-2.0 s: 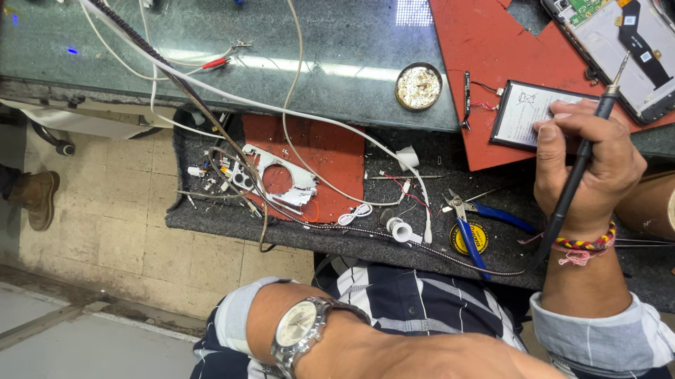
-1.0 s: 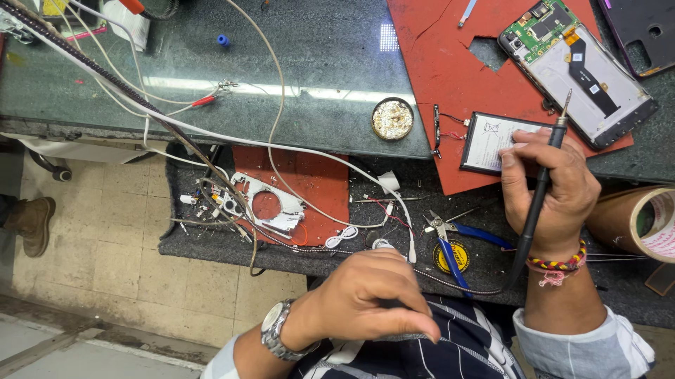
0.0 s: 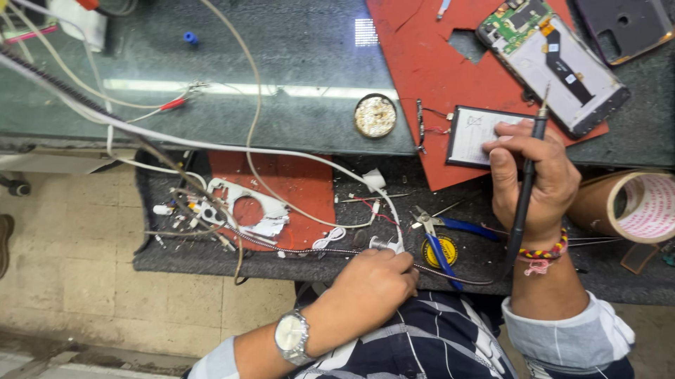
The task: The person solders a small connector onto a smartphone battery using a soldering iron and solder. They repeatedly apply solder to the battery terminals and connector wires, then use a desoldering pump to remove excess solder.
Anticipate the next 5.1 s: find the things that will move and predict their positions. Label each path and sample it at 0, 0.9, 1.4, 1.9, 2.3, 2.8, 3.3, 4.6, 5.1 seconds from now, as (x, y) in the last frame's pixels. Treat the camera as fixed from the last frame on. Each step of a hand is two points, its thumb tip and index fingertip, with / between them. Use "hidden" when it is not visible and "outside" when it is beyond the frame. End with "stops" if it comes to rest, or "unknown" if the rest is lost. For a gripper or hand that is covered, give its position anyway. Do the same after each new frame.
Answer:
black soldering iron: (527, 184) (541, 182) (540, 182) (540, 182) (540, 180) (535, 182) (536, 184) (542, 187) (561, 197)
white spool of solder wire: (381, 245) (392, 244) (392, 244) (392, 244) (392, 244) (392, 244) (392, 244) (399, 214) (396, 185)
left hand: (417, 295)/(415, 282) (402, 265)/(385, 258) (390, 265)/(372, 255) (302, 221)/(297, 210) (329, 237)/(310, 232) (342, 224)/(338, 213) (341, 201)/(342, 190) (402, 230)/(406, 195) (405, 202)/(409, 173)
right hand: (493, 148)/(506, 144) (514, 171)/(516, 150) (501, 153)/(516, 148) (498, 149)/(513, 150) (500, 150)/(515, 149) (495, 148)/(511, 147) (491, 154)/(513, 149) (517, 183)/(518, 160) (543, 201)/(537, 176)

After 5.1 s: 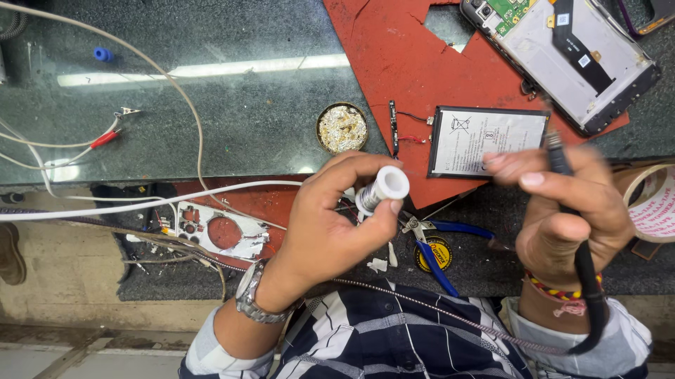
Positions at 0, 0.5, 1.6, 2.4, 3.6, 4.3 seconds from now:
black soldering iron: (570, 205) (512, 231) (535, 210) (522, 218) (514, 224) (508, 233)
white spool of solder wire: (382, 191) (384, 223) hidden hidden hidden hidden
left hand: (393, 209)/(395, 176) (417, 241)/(419, 204) (412, 163)/(408, 157) (413, 168)/(409, 159) (418, 170)/(412, 161) (418, 172)/(413, 160)
right hand: (548, 213)/(542, 176) (438, 230)/(475, 222) (488, 169)/(501, 157) (471, 177)/(496, 176) (465, 183)/(487, 180) (455, 187)/(481, 184)

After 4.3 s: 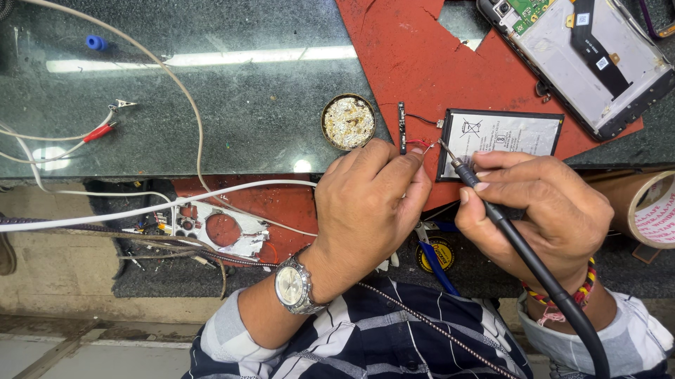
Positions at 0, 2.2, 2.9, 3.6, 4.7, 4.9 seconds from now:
black soldering iron: (514, 236) hidden hidden (486, 243) (484, 246) (534, 241)

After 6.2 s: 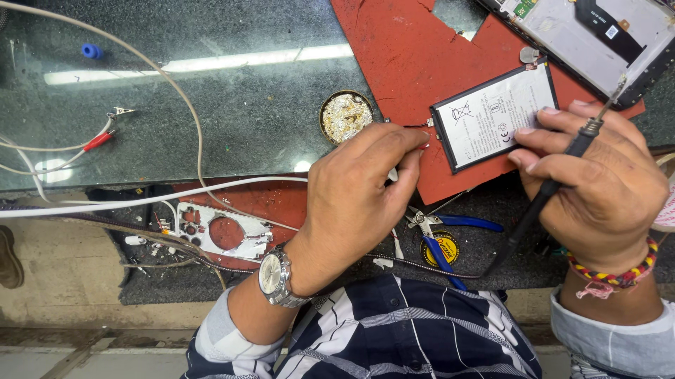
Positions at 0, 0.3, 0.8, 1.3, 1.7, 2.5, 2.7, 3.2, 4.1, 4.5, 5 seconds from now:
black soldering iron: (553, 182) (552, 200) (543, 212) (509, 228) (502, 227) (505, 220) (505, 219) (504, 222) stops
white spool of solder wire: (392, 175) (393, 171) (399, 173) (401, 170) (402, 167) (405, 162) stops
left hand: (418, 153)/(423, 138) (423, 150)/(422, 133) (425, 151)/(421, 135) (426, 152)/(421, 135) (427, 150)/(420, 128) (426, 146)/(420, 121) (426, 146)/(420, 121) (428, 145)/(420, 120) stops
right hand: (512, 157)/(538, 166) (508, 205)/(521, 167) (505, 208)/(502, 164) (466, 193)/(485, 182) (463, 191)/(480, 184) (464, 185)/(488, 177) (465, 184)/(486, 180) (465, 185)/(484, 182) (461, 186)/(477, 183) (466, 188)/(485, 183) (467, 188)/(485, 184)

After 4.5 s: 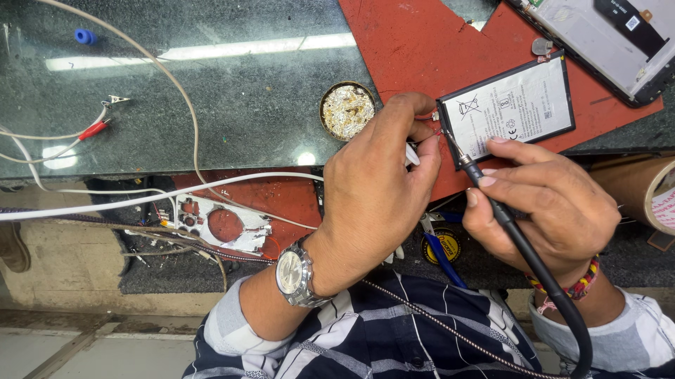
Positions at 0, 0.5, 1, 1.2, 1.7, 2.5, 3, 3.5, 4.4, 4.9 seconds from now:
left hand: (433, 140)/(424, 107) (432, 141)/(425, 108) (434, 141)/(426, 110) (434, 141)/(425, 111) (433, 142)/(426, 109) (433, 140)/(424, 107) (434, 139)/(425, 109) (434, 140)/(421, 105) (431, 142)/(409, 91) (430, 139)/(407, 82)

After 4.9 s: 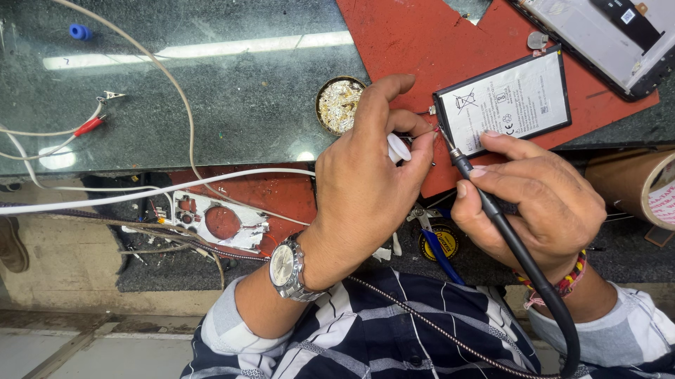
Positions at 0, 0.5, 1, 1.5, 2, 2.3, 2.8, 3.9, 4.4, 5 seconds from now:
black soldering iron: (498, 218) (496, 217) (497, 217) (496, 218) (496, 218) (502, 221) (531, 205) (569, 216) (566, 212) (558, 184)
white spool of solder wire: (398, 148) (399, 146) (401, 147) (401, 147) (401, 146) (399, 146) (395, 152) (395, 171) (384, 165) (337, 232)
small connector circuit strip with red and black wires: hidden hidden hidden hidden hidden hidden hidden (411, 163) (402, 149) (399, 123)
left hand: (427, 136)/(403, 79) (429, 134)/(401, 73) (427, 133)/(402, 74) (428, 134)/(403, 75) (429, 132)/(403, 76) (430, 133)/(404, 77) (426, 137)/(400, 82) (425, 154)/(406, 100) (427, 152)/(395, 93) (365, 223)/(359, 202)
right hand: (460, 176)/(482, 172) (457, 174)/(479, 172) (457, 174)/(479, 173) (459, 175)/(478, 175) (458, 175)/(480, 173) (469, 179)/(489, 176) (501, 181)/(535, 167) (542, 201)/(563, 185) (542, 186)/(569, 170) (541, 148)/(557, 139)

